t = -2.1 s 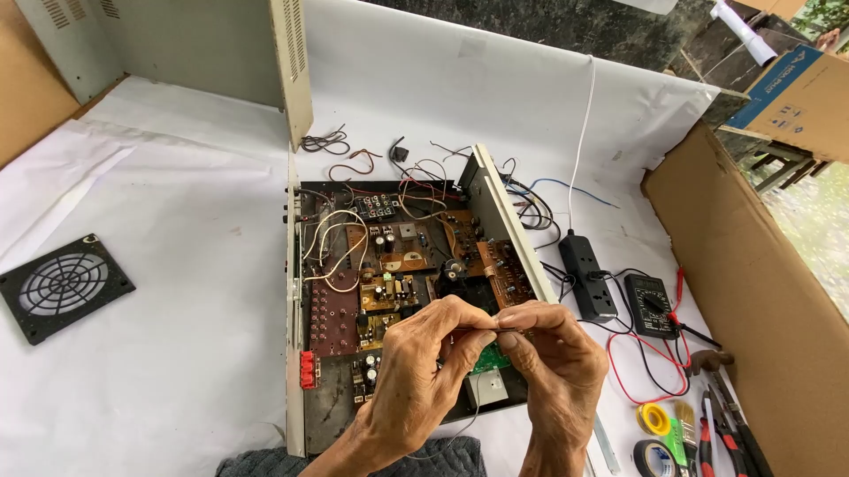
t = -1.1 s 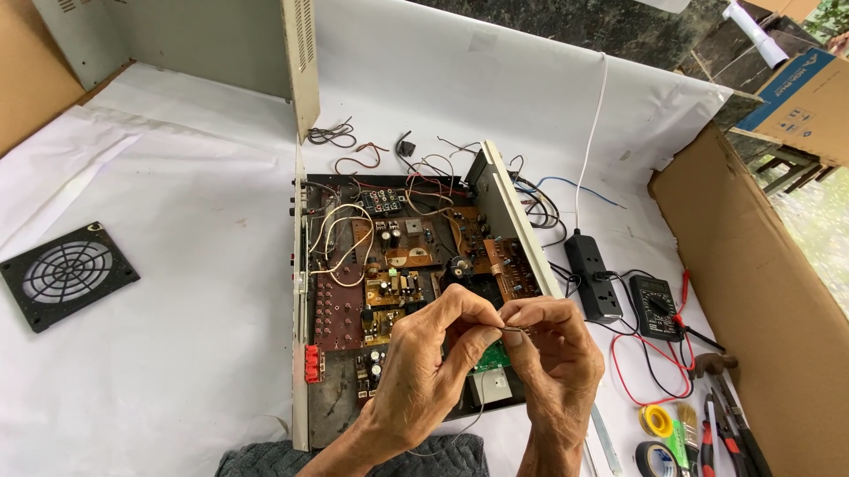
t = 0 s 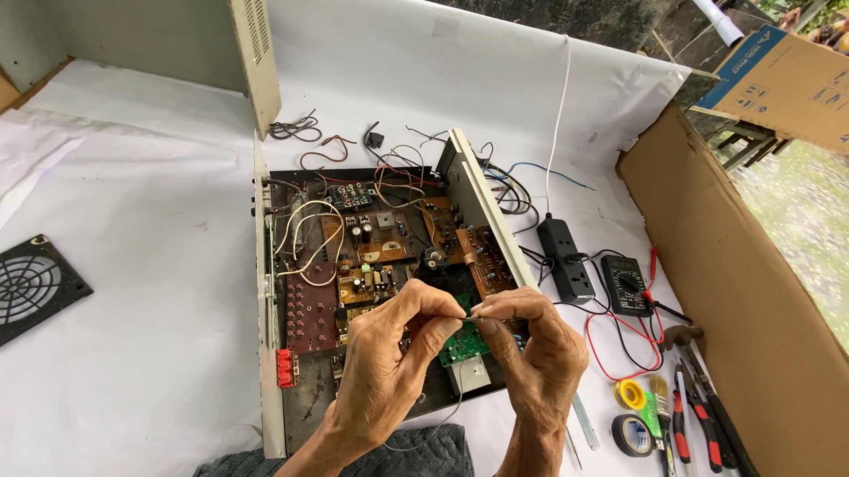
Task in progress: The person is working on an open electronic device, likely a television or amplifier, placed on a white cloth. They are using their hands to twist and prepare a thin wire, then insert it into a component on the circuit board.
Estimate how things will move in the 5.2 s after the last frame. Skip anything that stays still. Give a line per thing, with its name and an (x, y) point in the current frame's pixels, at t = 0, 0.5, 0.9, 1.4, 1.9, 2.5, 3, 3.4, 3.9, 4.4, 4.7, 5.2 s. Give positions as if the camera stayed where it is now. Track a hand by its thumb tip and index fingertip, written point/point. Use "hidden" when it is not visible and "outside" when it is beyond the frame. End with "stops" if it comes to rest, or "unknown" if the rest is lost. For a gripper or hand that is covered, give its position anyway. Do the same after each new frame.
right hand: (482, 320)/(487, 318) (512, 312)/(505, 296) (480, 318)/(482, 298) (478, 310)/(479, 309) (478, 309)/(479, 311) (481, 316)/(489, 312) (476, 311)/(476, 308) (481, 311)/(481, 309) (478, 312)/(483, 311) (482, 311)/(480, 311) (485, 312)/(482, 312) (478, 314)/(483, 315)

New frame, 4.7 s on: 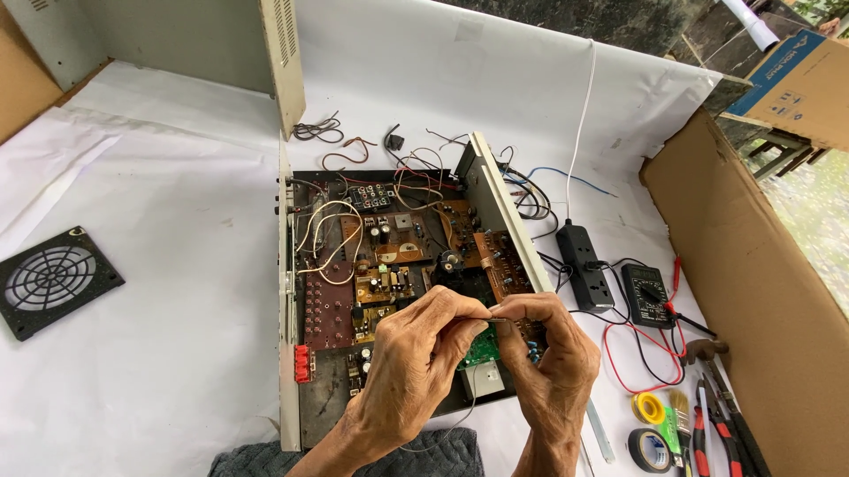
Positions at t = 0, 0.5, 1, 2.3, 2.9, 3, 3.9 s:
thin dark wire: (487, 319) (486, 318) (484, 318) (462, 314) (461, 322) (462, 322) (490, 310)
left hand: (484, 320)/(487, 318) (483, 319)/(484, 319) (482, 319)/(485, 316) (463, 311)/(468, 308) (462, 317)/(464, 315) (462, 318)/(463, 316) (477, 297)/(495, 288)

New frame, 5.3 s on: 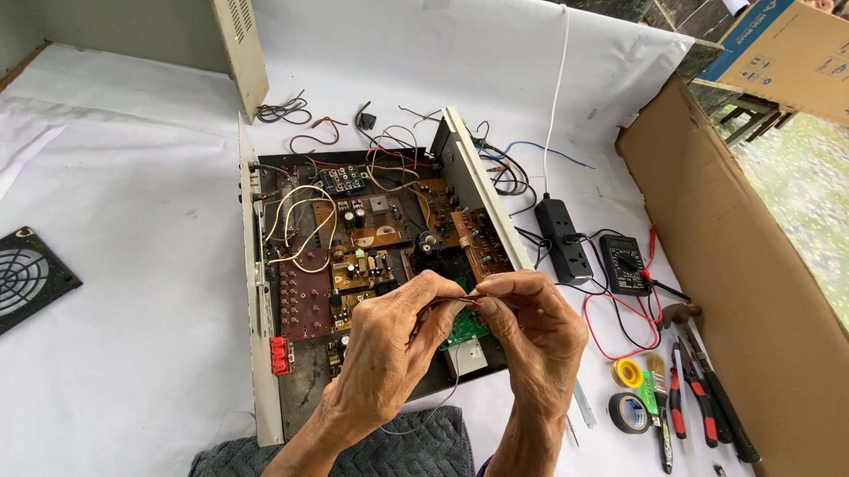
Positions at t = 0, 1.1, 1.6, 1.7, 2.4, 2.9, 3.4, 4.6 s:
thin dark wire: (459, 298) (454, 295) (449, 292) (451, 292) (443, 298) (462, 305) (469, 308) (435, 281)
flat metal cutter blade: (582, 401) (582, 401) (582, 401) (582, 401) (582, 401) (572, 373) (569, 369) (458, 304)
left hand: (461, 305)/(467, 302) (460, 299)/(465, 298) (455, 299)/(457, 291) (452, 301)/(455, 290) (441, 299)/(444, 301) (463, 305)/(465, 305) (470, 312)/(471, 311) (434, 286)/(435, 285)
right hand: (482, 302)/(486, 289) (479, 295)/(481, 292) (469, 296)/(472, 285) (470, 295)/(472, 285) (653, 366)/(647, 364) (571, 384)/(583, 380) (571, 386)/(579, 381) (462, 334)/(462, 280)

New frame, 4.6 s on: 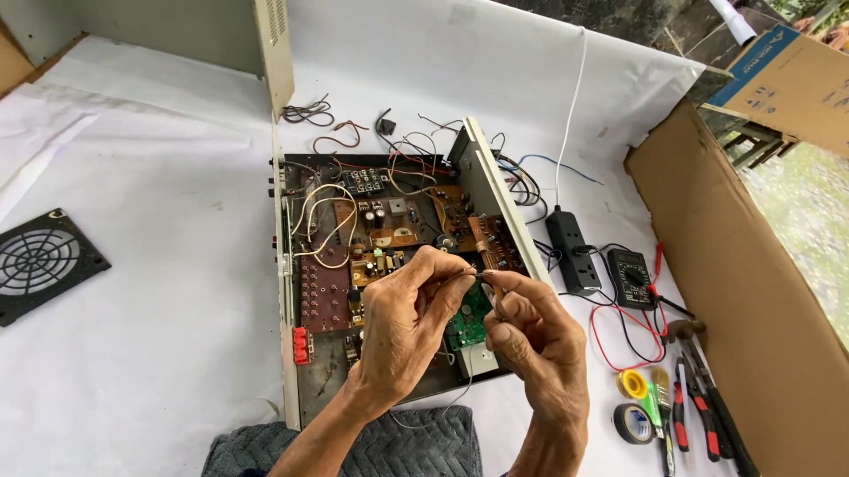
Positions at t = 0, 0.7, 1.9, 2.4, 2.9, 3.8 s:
thin dark wire: (471, 274) (480, 283) (483, 292) (485, 295) (491, 296) (483, 289)
left hand: (470, 278)/(470, 278) (486, 291)/(485, 289) (480, 295)/(485, 294) (483, 297)/(486, 300) (492, 299)/(494, 300) (483, 292)/(486, 290)
right hand: (493, 326)/(492, 276) (492, 317)/(494, 278) (490, 320)/(494, 287) (490, 322)/(498, 294) (496, 317)/(503, 302) (493, 319)/(497, 289)

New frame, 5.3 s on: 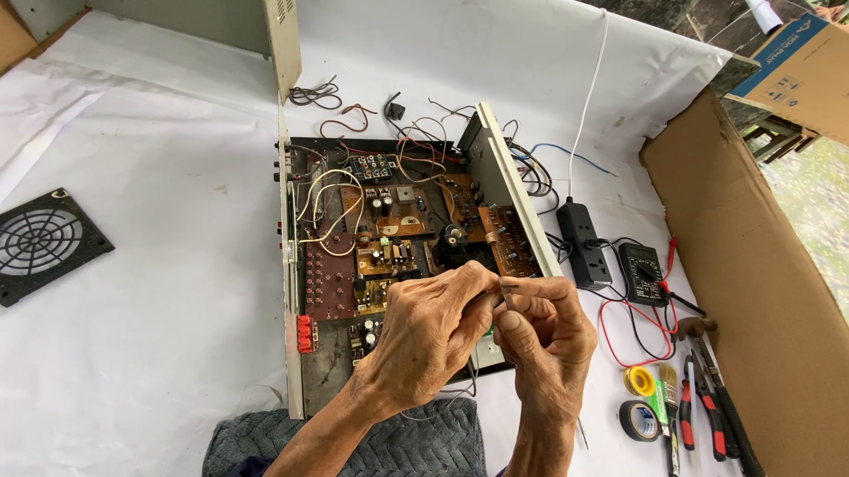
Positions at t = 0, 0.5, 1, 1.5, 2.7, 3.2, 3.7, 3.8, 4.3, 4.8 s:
left hand: (495, 289)/(487, 302) (500, 289)/(503, 288) stops

